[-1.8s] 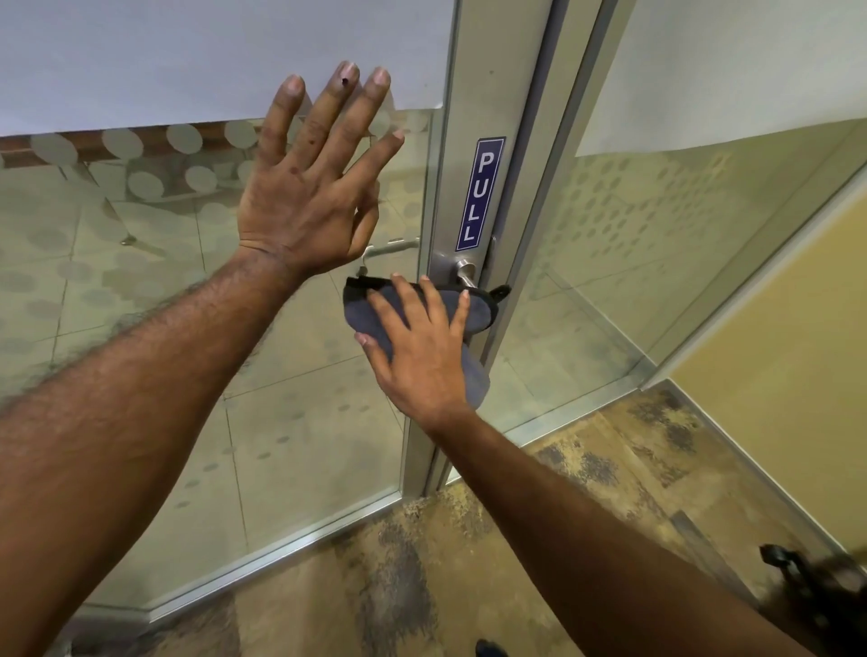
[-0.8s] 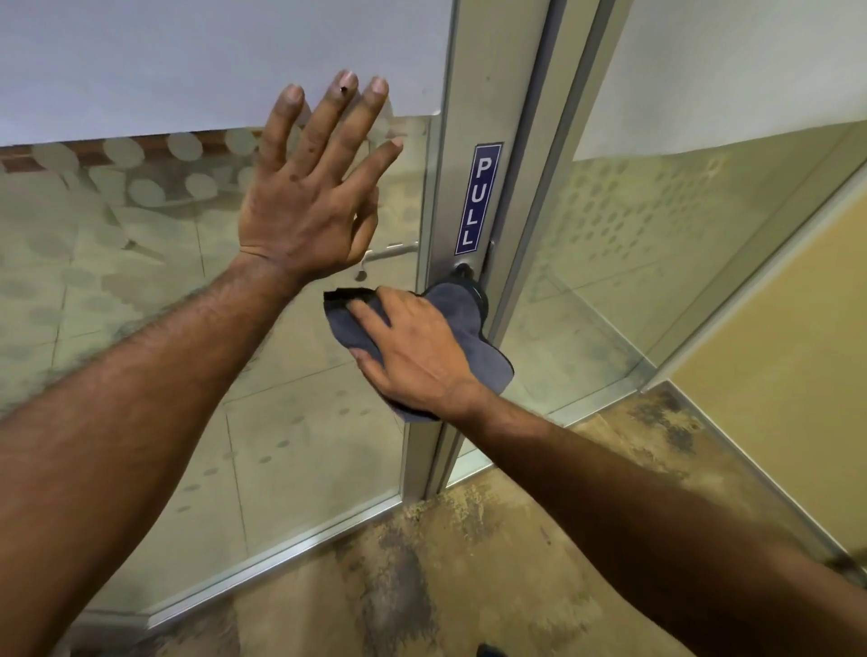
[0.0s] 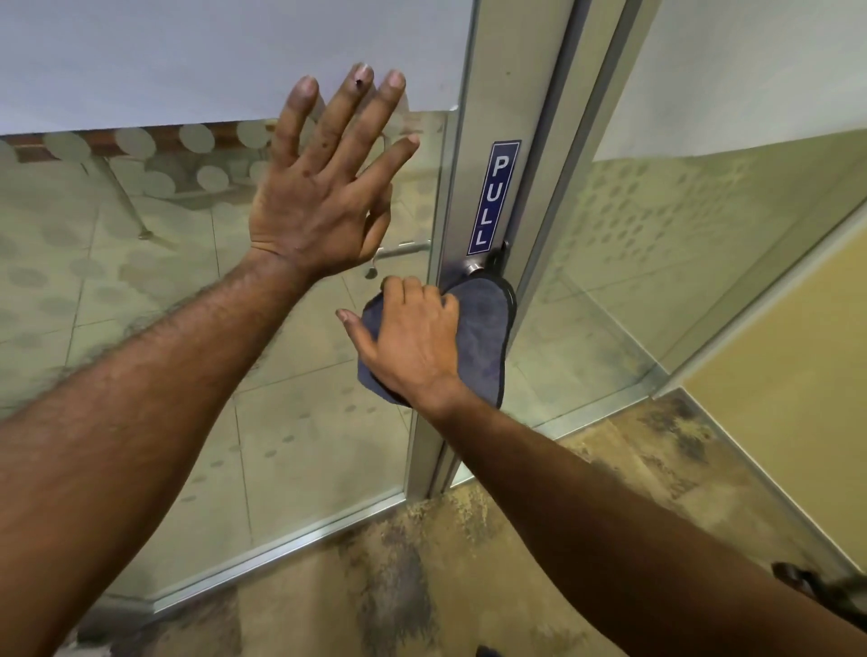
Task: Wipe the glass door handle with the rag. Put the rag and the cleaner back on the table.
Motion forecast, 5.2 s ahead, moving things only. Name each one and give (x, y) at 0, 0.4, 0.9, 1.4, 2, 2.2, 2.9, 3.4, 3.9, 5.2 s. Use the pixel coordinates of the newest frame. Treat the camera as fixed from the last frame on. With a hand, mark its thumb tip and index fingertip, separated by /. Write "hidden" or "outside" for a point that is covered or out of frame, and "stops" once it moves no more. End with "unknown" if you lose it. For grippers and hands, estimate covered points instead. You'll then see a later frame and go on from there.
dark blue-gray rag: (454, 339) (444, 337) (422, 333) (450, 317) (448, 327) (454, 329) (365, 358) (431, 408) (499, 446) (723, 627)
left hand: (376, 172)/(398, 117) (376, 173)/(395, 119) (375, 171)/(396, 119) (381, 177)/(399, 123) (380, 182)/(396, 124) (382, 180)/(397, 123) (383, 183)/(397, 120) (385, 246)/(395, 183) (488, 413)/(457, 363) (697, 509)/(653, 473)
right hand: (348, 309)/(393, 297) (420, 349)/(448, 291) (366, 313)/(402, 292) (406, 342)/(384, 338) (456, 319)/(478, 291) (490, 300)/(501, 286) (366, 326)/(421, 329) (423, 377)/(457, 364) (499, 416)/(530, 391) outside/(845, 641)

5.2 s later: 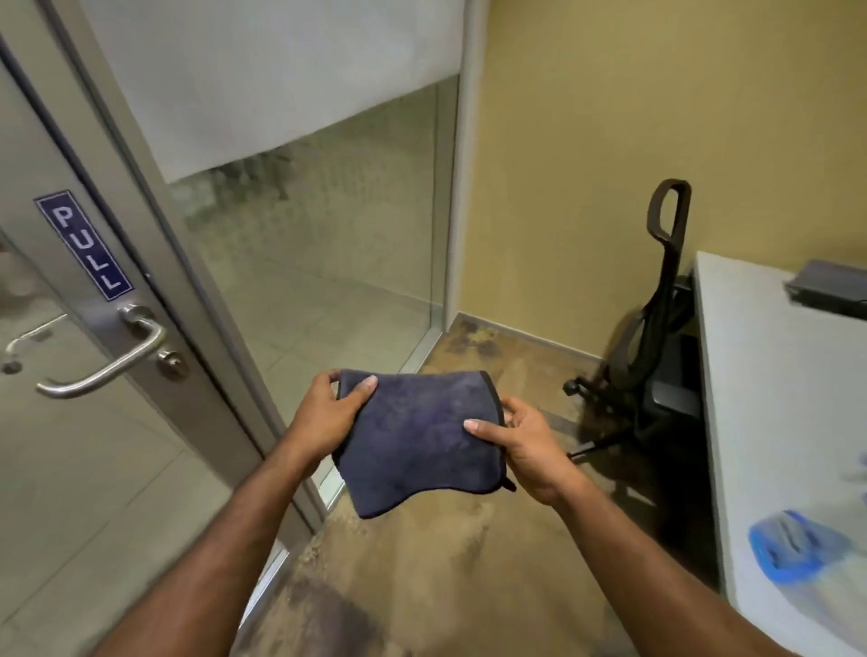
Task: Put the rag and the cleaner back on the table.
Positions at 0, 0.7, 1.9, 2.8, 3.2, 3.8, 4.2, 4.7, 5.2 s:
dark blue-gray rag: (417, 436) outside outside outside outside outside outside outside outside
left hand: (373, 378)/(354, 376) (567, 500)/(510, 422) (782, 528)/(759, 519) outside outside outside outside outside outside
right hand: (459, 425)/(473, 395) (675, 518)/(689, 463) outside outside outside outside outside outside outside

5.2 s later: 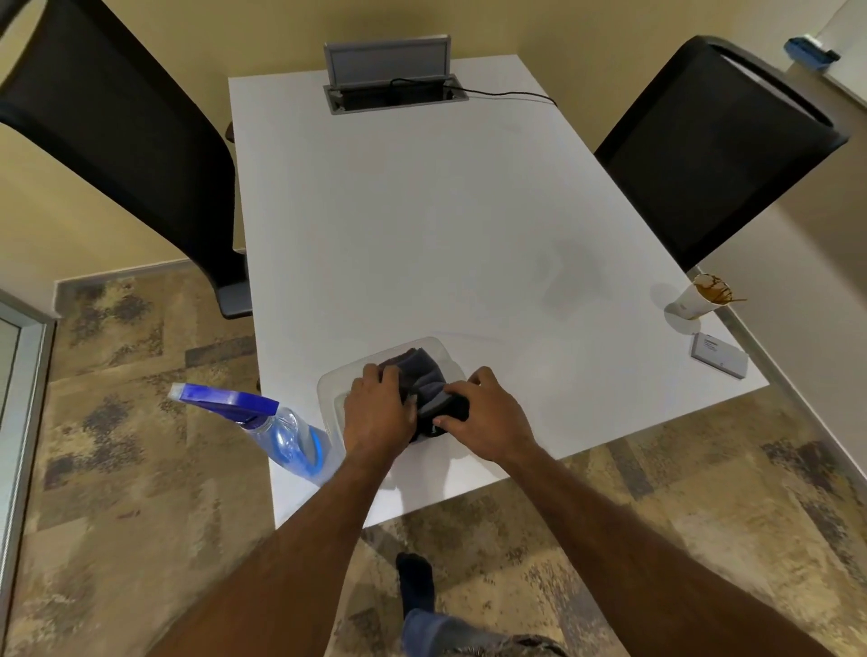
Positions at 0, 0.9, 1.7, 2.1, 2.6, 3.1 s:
dark blue-gray rag: (423, 387) (377, 433) (182, 632) stops
blue cleaner spray bottle: (278, 433) (278, 433) (270, 429) (276, 412) (335, 372) (354, 389)
left hand: (414, 390)/(397, 373) (405, 421)/(396, 403) (271, 481)/(246, 429) (254, 454)/(243, 408) (268, 433)/(263, 405) (303, 461)/(294, 441)
right hand: (434, 415)/(447, 384) (418, 408)/(426, 391) (246, 450)/(285, 395) (254, 428)/(284, 386) (322, 375)/(349, 341) (342, 391)/(367, 371)

